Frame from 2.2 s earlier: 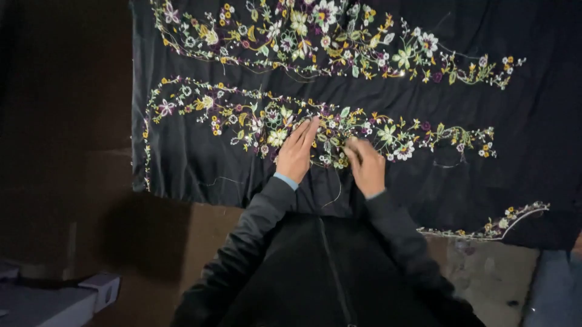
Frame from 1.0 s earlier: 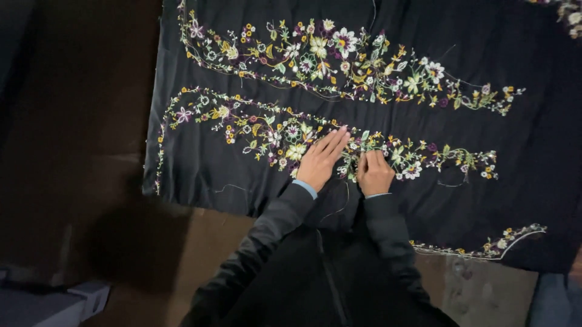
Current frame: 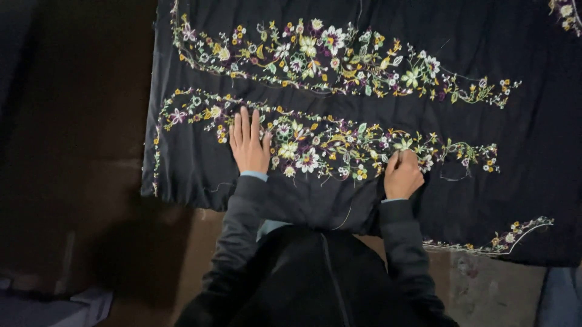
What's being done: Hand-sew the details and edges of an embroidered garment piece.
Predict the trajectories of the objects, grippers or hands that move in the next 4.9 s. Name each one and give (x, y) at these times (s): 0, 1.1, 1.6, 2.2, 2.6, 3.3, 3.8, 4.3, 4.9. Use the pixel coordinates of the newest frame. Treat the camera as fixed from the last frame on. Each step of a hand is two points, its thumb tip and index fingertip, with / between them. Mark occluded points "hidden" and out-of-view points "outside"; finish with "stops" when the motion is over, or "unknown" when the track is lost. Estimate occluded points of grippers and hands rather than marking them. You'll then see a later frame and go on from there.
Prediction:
small dark thread-trimming tool: (397, 155) (362, 160) (364, 182) (363, 154) (415, 173) (495, 186) outside outside outside
left hand: (270, 131)/(256, 110) (272, 131)/(259, 111) (271, 132)/(259, 113) (351, 172)/(353, 142) (404, 186)/(399, 188) (496, 182)/(496, 178) outside outside outside
right hand: (400, 152)/(398, 164) (361, 160)/(362, 168) (368, 178)/(371, 194) (371, 148)/(370, 160) (419, 156)/(416, 168) (484, 191)/(488, 177) outside outside outside

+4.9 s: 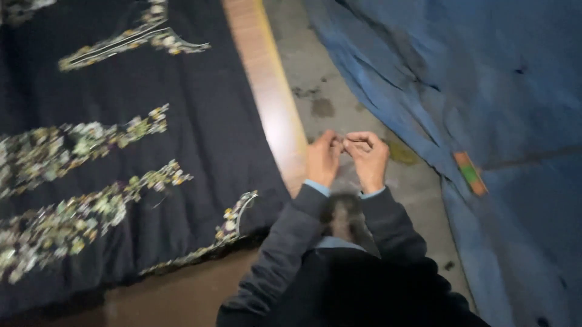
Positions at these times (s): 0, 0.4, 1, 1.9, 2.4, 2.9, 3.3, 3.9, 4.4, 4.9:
small dark thread-trimming tool: (347, 142) (387, 130) (390, 129) (275, 169) (184, 195) (126, 198) (44, 228) outside outside outside
left hand: (340, 143)/(339, 142) (367, 129)/(374, 124) (367, 132)/(369, 126) (269, 167)/(270, 163) (184, 194)/(184, 192) (130, 198)/(132, 195) (54, 227)/(57, 224) outside outside outside
right hand: (344, 143)/(349, 137) (382, 129)/(380, 122) (382, 130)/(383, 120) (266, 172)/(265, 168) (172, 199)/(168, 199) (110, 206)/(104, 206) (24, 237)/(15, 237) outside outside outside

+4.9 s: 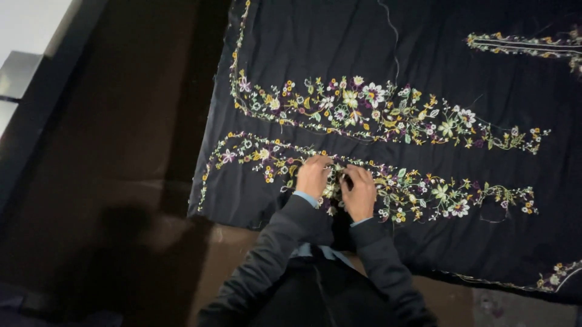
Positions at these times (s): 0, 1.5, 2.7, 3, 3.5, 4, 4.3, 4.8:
small dark thread-trimming tool: (346, 175) hidden (352, 133) (381, 120) (363, 128) (347, 131) (342, 131) (347, 132)
left hand: (329, 168)/(331, 161) (315, 160)/(304, 136) (351, 142)/(354, 105) (349, 145)/(350, 106) (348, 144)/(347, 105) (343, 144)/(348, 106) (344, 142)/(347, 103) (338, 141)/(338, 98)
right hand: (343, 178)/(345, 172) (340, 172)/(350, 160) (351, 135)/(356, 139) (381, 121)/(380, 129) (359, 131)/(364, 125) (345, 133)/(345, 136) (345, 130)/(342, 134) (346, 135)/(347, 130)

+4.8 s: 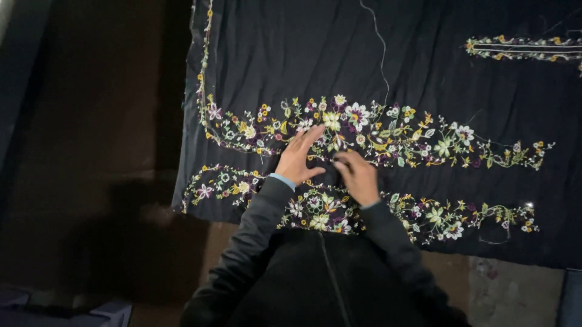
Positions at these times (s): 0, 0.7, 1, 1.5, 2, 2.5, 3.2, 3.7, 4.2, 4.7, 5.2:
small dark thread-trimming tool: (336, 159) (319, 159) (316, 153) (334, 151) (327, 150) (359, 131) (303, 153) (303, 156) (297, 153) (300, 146) (298, 153)
left hand: (326, 170)/(322, 127) (318, 165)/(314, 125) (315, 166)/(312, 126) (324, 172)/(312, 124) (322, 168)/(308, 125) (323, 169)/(307, 123) (309, 171)/(299, 131) (303, 172)/(294, 128) (298, 173)/(284, 128) (296, 173)/(279, 123) (292, 164)/(282, 124)
right hand: (334, 163)/(335, 156) (315, 160)/(318, 157) (311, 156)/(323, 163) (332, 153)/(334, 158) (324, 155)/(323, 151) (359, 134)/(362, 136) (303, 159)/(303, 150) (302, 158)/(303, 154) (300, 151)/(297, 155) (298, 152)/(300, 140) (295, 154)/(307, 171)

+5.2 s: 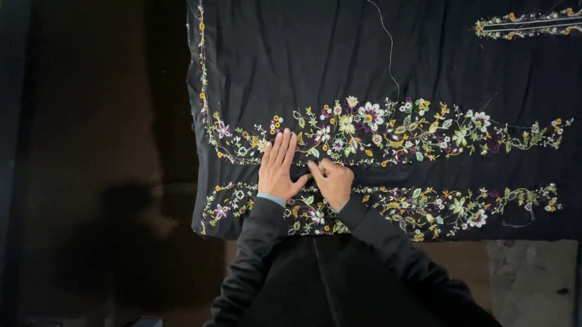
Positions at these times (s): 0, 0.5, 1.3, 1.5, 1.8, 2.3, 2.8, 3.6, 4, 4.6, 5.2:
small dark thread-trimming tool: (314, 163) (373, 154) (321, 164) (378, 159) (323, 161) (315, 162) (313, 160) (350, 163) (336, 171) (328, 215) (375, 165)
left hand: (309, 174)/(296, 136) (311, 173)/(285, 134) (320, 173)/(316, 140) (322, 171)/(308, 137) (322, 172)/(309, 137) (319, 173)/(309, 138) (318, 173)/(310, 138) (322, 172)/(313, 141) (321, 172)/(313, 142) (322, 174)/(315, 144) (370, 169)/(379, 152)
right hand: (311, 164)/(326, 180) (377, 150)/(377, 169) (319, 165)/(329, 176) (373, 163)/(376, 176) (320, 163)/(327, 156) (312, 164)/(316, 155) (312, 156)/(312, 157) (349, 162)/(352, 163) (335, 173)/(335, 174) (313, 216)/(327, 212) (373, 169)/(373, 166)

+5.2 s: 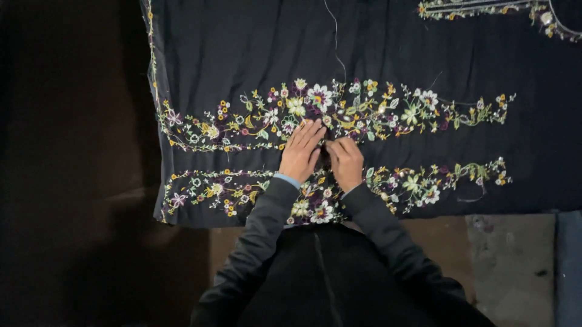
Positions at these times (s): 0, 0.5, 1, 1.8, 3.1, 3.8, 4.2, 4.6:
small dark thread-trimming tool: (328, 144) (327, 147) (330, 152) (324, 141) hidden (342, 117) (347, 105) (409, 106)
left hand: (321, 146)/(326, 127) (321, 144)/(328, 125) (321, 144)/(330, 125) (318, 145)/(316, 118) (317, 141)/(318, 116) (332, 113)/(331, 85) (327, 108)/(328, 81) (321, 106)/(320, 79)
right hand: (327, 147)/(327, 144) (328, 145)/(323, 145) (330, 152)/(325, 156) (325, 140)/(323, 127) (324, 212)/(321, 189) (344, 117)/(343, 113) (347, 107)/(350, 113) (406, 108)/(407, 111)

